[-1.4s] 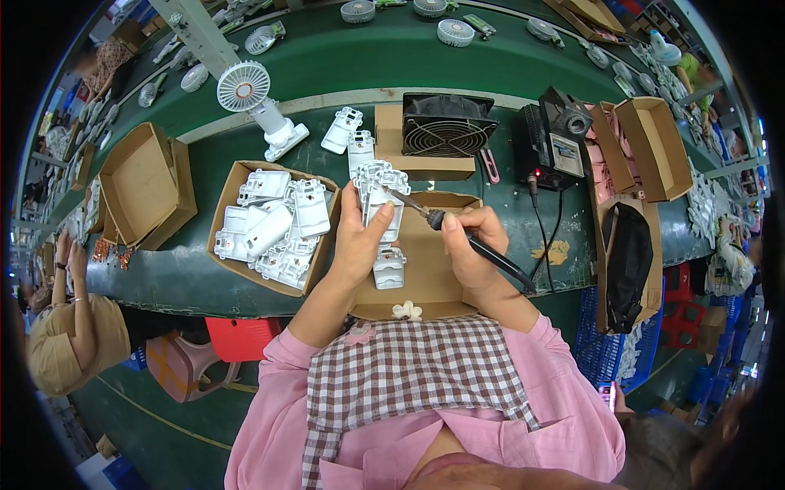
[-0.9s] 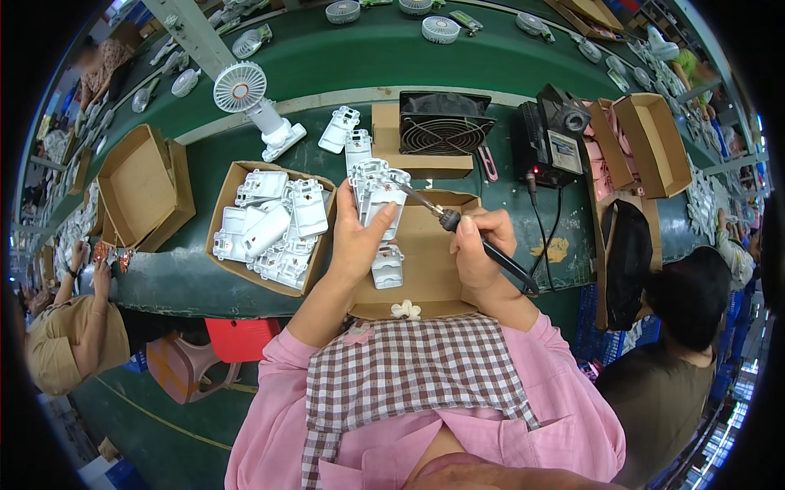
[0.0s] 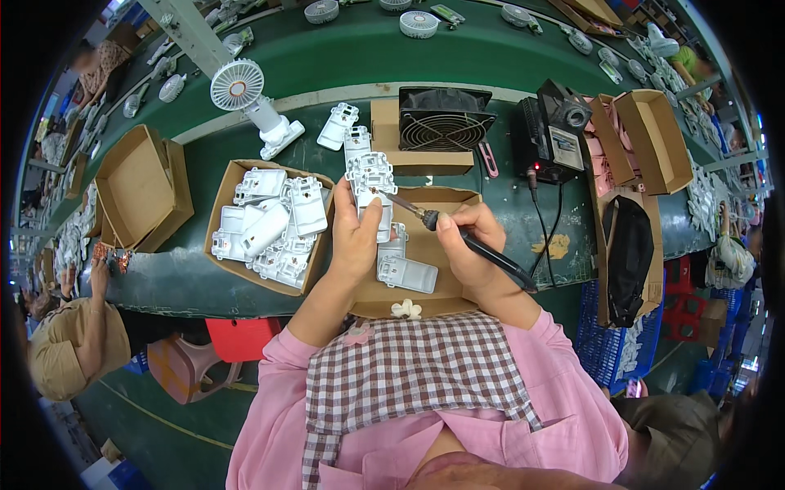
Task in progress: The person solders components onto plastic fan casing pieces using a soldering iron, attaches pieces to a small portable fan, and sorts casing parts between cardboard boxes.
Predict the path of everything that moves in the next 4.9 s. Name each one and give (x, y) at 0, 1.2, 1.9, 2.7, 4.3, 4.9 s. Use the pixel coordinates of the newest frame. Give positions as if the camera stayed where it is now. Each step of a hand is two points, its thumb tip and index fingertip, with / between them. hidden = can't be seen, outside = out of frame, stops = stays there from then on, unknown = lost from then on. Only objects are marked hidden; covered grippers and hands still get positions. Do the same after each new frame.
stack of white fan casings: (372, 190) (376, 191) (371, 205) (383, 200) stops
left hand: (377, 200)/(360, 173) (380, 203)/(367, 177) (376, 210)/(374, 184) (379, 198)/(378, 192) stops

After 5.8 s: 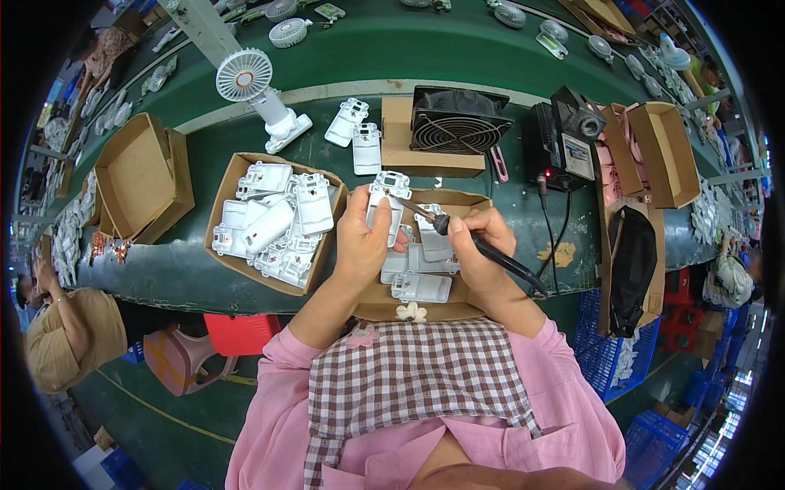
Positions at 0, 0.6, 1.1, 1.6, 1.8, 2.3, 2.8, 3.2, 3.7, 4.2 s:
black soldering iron: (469, 240) (473, 239) (484, 241) (495, 233) (493, 231) stops
cardboard box full of white casings: (275, 222) (275, 222) (275, 222) (269, 220) (270, 218) (247, 216) stops
stack of white fan casings: (388, 203) (393, 206) (392, 206) (393, 237) stops
white plastic fan casing: hidden hidden hidden hidden hidden (261, 245) (261, 245) (244, 301) (211, 315) hidden
left hand: (386, 202)/(392, 196) (393, 205)/(398, 197) (394, 206)/(394, 195) (334, 250)/(325, 225) (320, 260)/(309, 238) (230, 284)/(231, 269) (199, 266)/(192, 259) (235, 297)/(230, 275) (216, 312)/(215, 309) (208, 256)/(185, 261)
right hand: (451, 224)/(462, 230) (454, 222)/(465, 228) (465, 220)/(474, 229) (486, 213)/(491, 222) (482, 211)/(489, 220) stops

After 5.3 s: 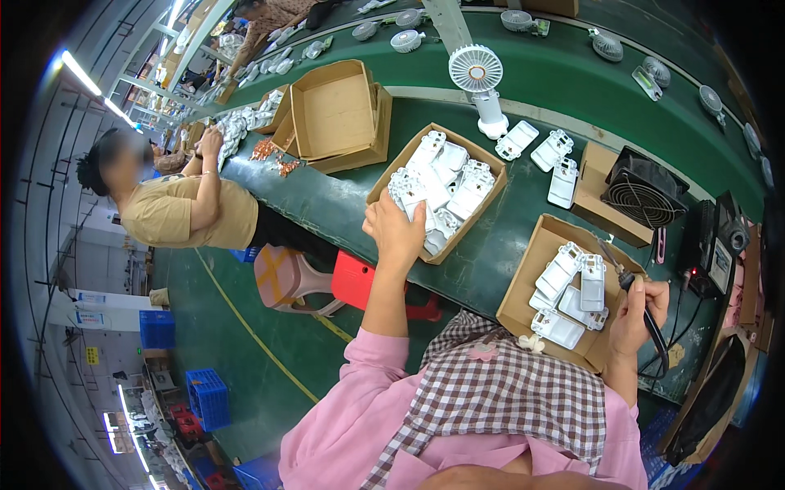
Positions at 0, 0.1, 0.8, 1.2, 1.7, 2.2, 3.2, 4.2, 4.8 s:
black soldering iron: (639, 301) (639, 302) (639, 299) (641, 301) (640, 301) (640, 301) (641, 303) (645, 306) (628, 317)
stack of white fan casings: (406, 192) (405, 192) (406, 192) (391, 191) (403, 167) (413, 171) (417, 208) (538, 233) (569, 221)
left hand: (418, 204)/(385, 189) (415, 206)/(390, 193) (410, 202)/(388, 191) (402, 191)/(402, 171) (389, 183)/(398, 145) (402, 183)/(415, 149) (422, 218)/(423, 184) (532, 247)/(560, 200) (581, 242)/(570, 206)
right hand: (639, 279)/(639, 292) (640, 279)/(640, 292) (642, 277)/(641, 290) (641, 279)/(641, 292) (641, 280)/(641, 293) (641, 280)/(641, 293) (641, 281)/(641, 297) (649, 287)/(648, 297) (624, 300)/(630, 305)

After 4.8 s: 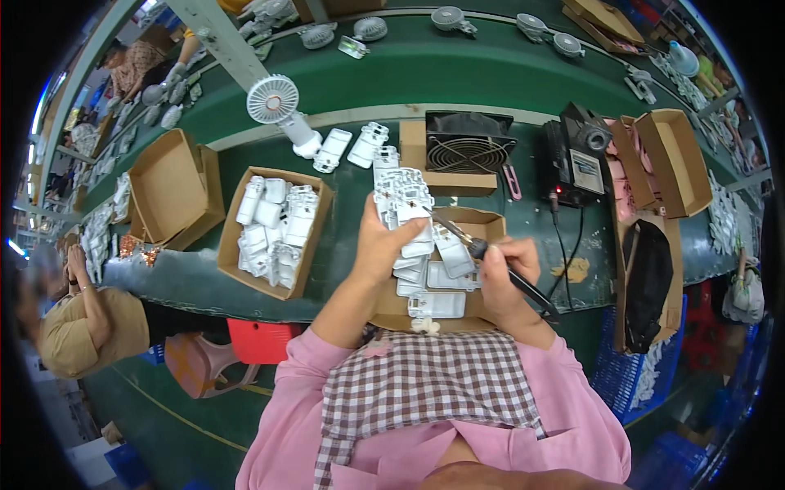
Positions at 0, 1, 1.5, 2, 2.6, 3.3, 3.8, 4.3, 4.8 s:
black soldering iron: (500, 266) (492, 255) (491, 254) (490, 254) (505, 262) (484, 260) stops
left hand: (422, 220)/(400, 191) (426, 223)/(405, 195) (428, 224)/(405, 194) (428, 226)/(405, 196) (402, 207)/(404, 196) (374, 195)/(408, 191) (373, 194)/(411, 193) stops
right hand: (488, 253)/(497, 254) (476, 238)/(484, 243) (475, 239)/(484, 244) (472, 238)/(481, 243) (498, 246)/(502, 253) (469, 245)/(476, 252) stops

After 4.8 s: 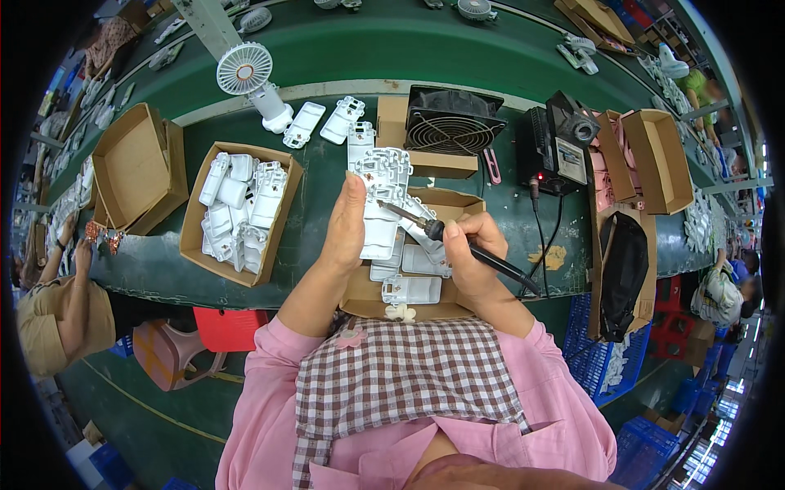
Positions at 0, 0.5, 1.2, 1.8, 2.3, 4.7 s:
stack of white fan casings: (381, 197) (392, 194) (393, 195) (399, 197) (401, 199) (393, 201)
left hand: (347, 173)/(391, 174) (379, 195)/(381, 178) (382, 196)/(383, 179) (386, 201)/(388, 187) stops
right hand: (445, 228)/(454, 236) (464, 231)/(471, 236) (446, 225)/(455, 232) stops

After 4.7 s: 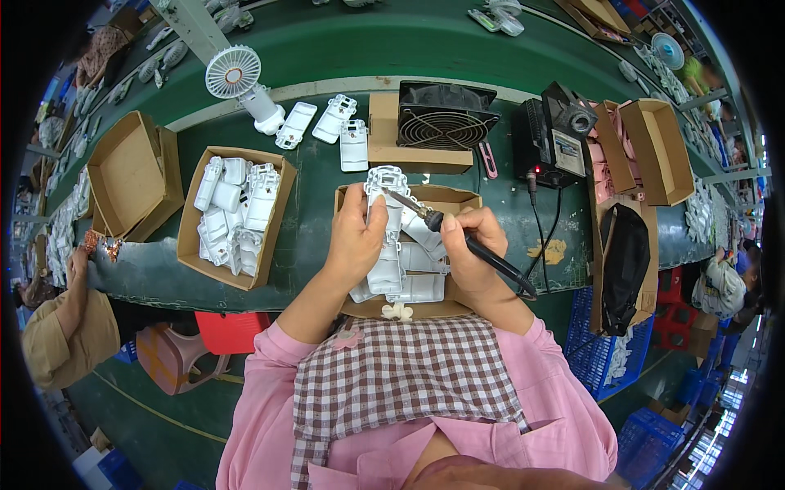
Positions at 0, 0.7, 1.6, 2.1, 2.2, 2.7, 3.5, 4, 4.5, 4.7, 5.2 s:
black soldering iron: (461, 238) (481, 245) (462, 240) (460, 241) (463, 241) (461, 240) (484, 241) (474, 239) stops
stack of white fan casings: (386, 200) (392, 205) (385, 208) (382, 210) (382, 210) (387, 212) (395, 252) stops
stack of white fan casings: hidden hidden hidden hidden hidden hidden hidden (243, 248) (247, 253) (243, 243) (261, 189)
left hand: (381, 199)/(378, 188) (402, 209)/(391, 192) unknown
right hand: (443, 221)/(453, 227) (469, 229)/(479, 230) (446, 221)/(457, 232) (444, 221)/(456, 232) (445, 221)/(457, 232) (445, 222)/(457, 231) (472, 219)/(480, 229) (461, 217)/(472, 227) stops

